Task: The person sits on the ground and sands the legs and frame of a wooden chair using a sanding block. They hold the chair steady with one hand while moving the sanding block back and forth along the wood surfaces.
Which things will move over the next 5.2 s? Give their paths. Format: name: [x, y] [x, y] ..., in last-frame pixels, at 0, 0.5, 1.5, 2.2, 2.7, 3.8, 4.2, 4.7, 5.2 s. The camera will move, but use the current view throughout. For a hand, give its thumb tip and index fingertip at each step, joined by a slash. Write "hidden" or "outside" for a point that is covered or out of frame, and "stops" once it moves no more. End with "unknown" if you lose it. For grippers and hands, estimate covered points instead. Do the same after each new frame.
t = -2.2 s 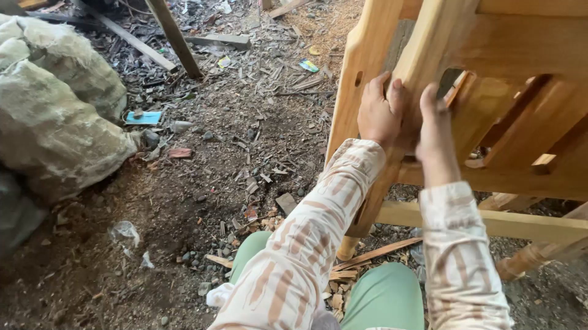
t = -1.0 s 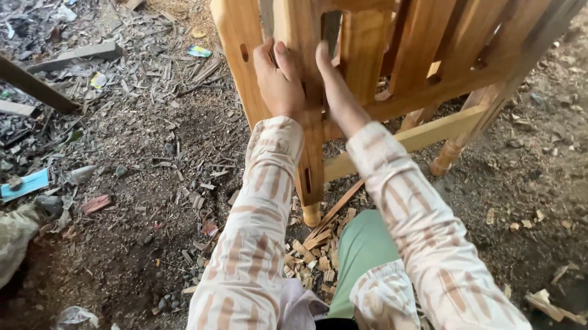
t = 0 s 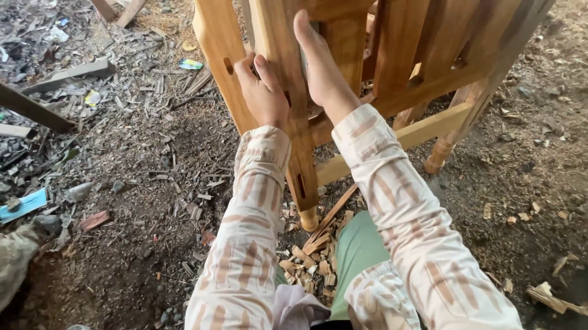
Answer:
dark gray sanding block: [304, 57] hidden hidden hidden hidden [309, 106] [310, 76] hidden hidden
right hand: [300, 17]/[269, 12] [294, 55]/[293, 46] [276, 60]/[293, 61] [279, 25]/[293, 17] [296, 49]/[301, 42] [280, 95]/[300, 85] [281, 62]/[289, 55] [270, 70]/[278, 66] [286, 46]/[285, 33]

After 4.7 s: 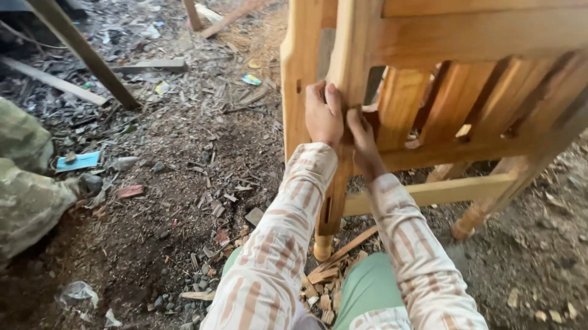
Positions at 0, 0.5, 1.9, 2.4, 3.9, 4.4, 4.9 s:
left hand: [329, 85]/[323, 82] [331, 84]/[325, 82] [246, 223]/[244, 230] [233, 311]/[226, 309] unknown
right hand: [341, 96]/[342, 96] [359, 80]/[357, 71] [342, 115]/[349, 110] [346, 116]/[346, 112] [350, 109]/[354, 103] [347, 110]/[350, 106] [353, 102]/[356, 92]

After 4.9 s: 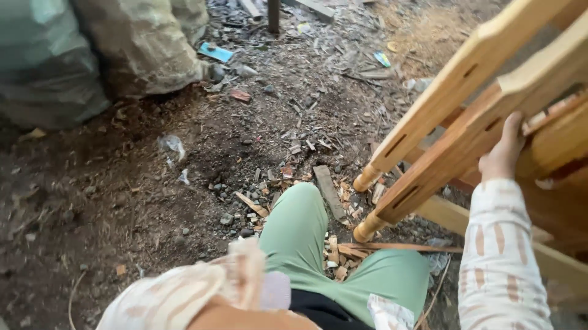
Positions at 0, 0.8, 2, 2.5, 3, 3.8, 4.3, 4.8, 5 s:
dark gray sanding block: hidden hidden hidden hidden hidden hidden [559, 164] [548, 178] [557, 181]
left hand: [335, 316]/[332, 327] [267, 244]/[273, 227] [585, 146]/[553, 99] [575, 143]/[543, 97] [571, 142]/[546, 99] [562, 138]/[542, 94] [557, 136]/[535, 93] [579, 153]/[554, 112] outside/[564, 115]
right hand: [519, 108]/[520, 104] [509, 114]/[499, 121] [556, 179]/[544, 148] [530, 193]/[505, 165] [517, 187]/[548, 168] [502, 184]/[540, 180] [553, 180]/[556, 151] outside/[561, 144] [564, 190]/[544, 151]

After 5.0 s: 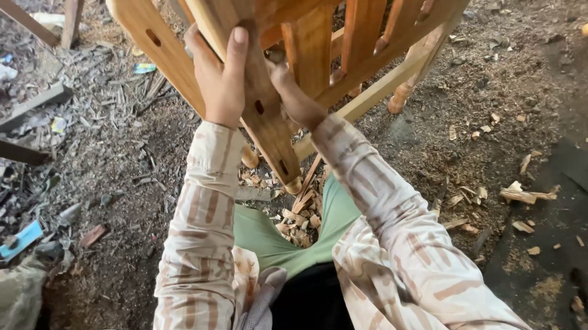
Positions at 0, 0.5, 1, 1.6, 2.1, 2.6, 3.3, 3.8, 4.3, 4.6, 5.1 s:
dark gray sanding block: [274, 58] [268, 42] hidden hidden [305, 40] [295, 44] [303, 53] [307, 30] [314, 46] [305, 84] [291, 42]
left hand: [241, 33]/[209, 20] [237, 36]/[205, 22] [250, 44]/[205, 23] [245, 46]/[206, 21] [243, 43]/[216, 25] [234, 38]/[210, 27] [242, 43]/[212, 30] [243, 43]/[210, 25] [241, 41]/[210, 26] [245, 43]/[211, 24] [242, 38]/[211, 22]
right hand: [277, 65]/[248, 44] [276, 57]/[252, 33] [298, 85]/[277, 56] [308, 115]/[294, 93] [287, 81]/[282, 70] [277, 75]/[279, 70] [313, 71]/[294, 58] [323, 23]/[272, 27] [300, 89]/[280, 65] [311, 115]/[290, 102] [279, 65]/[277, 63]

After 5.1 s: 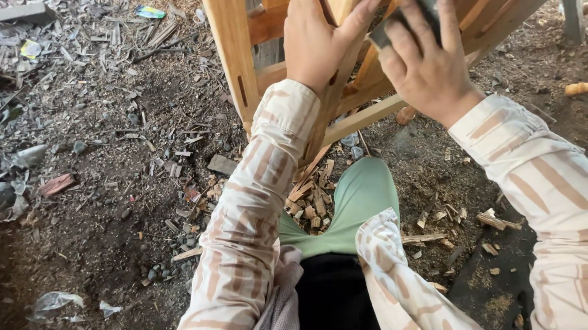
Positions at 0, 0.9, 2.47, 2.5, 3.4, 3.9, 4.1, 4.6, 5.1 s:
dark gray sanding block: [404, 23] [394, 28] [357, 136] [354, 131] [366, 86] [359, 74] [366, 74] [378, 71] [375, 62]
right hand: [377, 45]/[382, 41] [394, 44]/[380, 22] [354, 143]/[352, 99] [358, 137]/[353, 95] [362, 106]/[371, 85] [351, 85]/[351, 59] [362, 90]/[358, 59] [366, 107]/[373, 80] [377, 86]/[353, 53]

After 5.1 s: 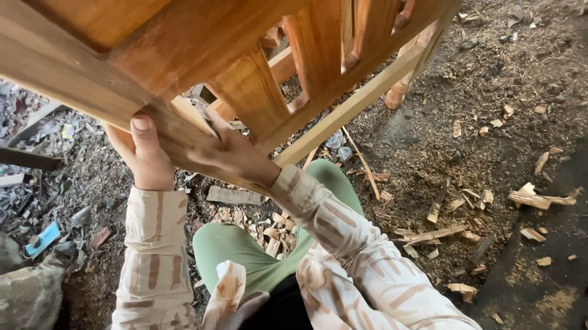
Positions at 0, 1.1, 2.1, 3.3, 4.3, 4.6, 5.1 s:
dark gray sanding block: [208, 121] [204, 119] [192, 132] [179, 101] [240, 136] [237, 127] hidden
left hand: [139, 120]/[105, 101] [150, 116]/[91, 88] [139, 105]/[81, 78] [117, 117]/[102, 84] [149, 107]/[98, 85] [187, 77]/[50, 61] [122, 96]/[64, 72]
right hand: [188, 158]/[200, 111] [184, 158]/[185, 107] [185, 168]/[188, 123] [192, 139]/[179, 124] [251, 141]/[264, 131] [242, 117]/[249, 106] [158, 99]/[209, 80]

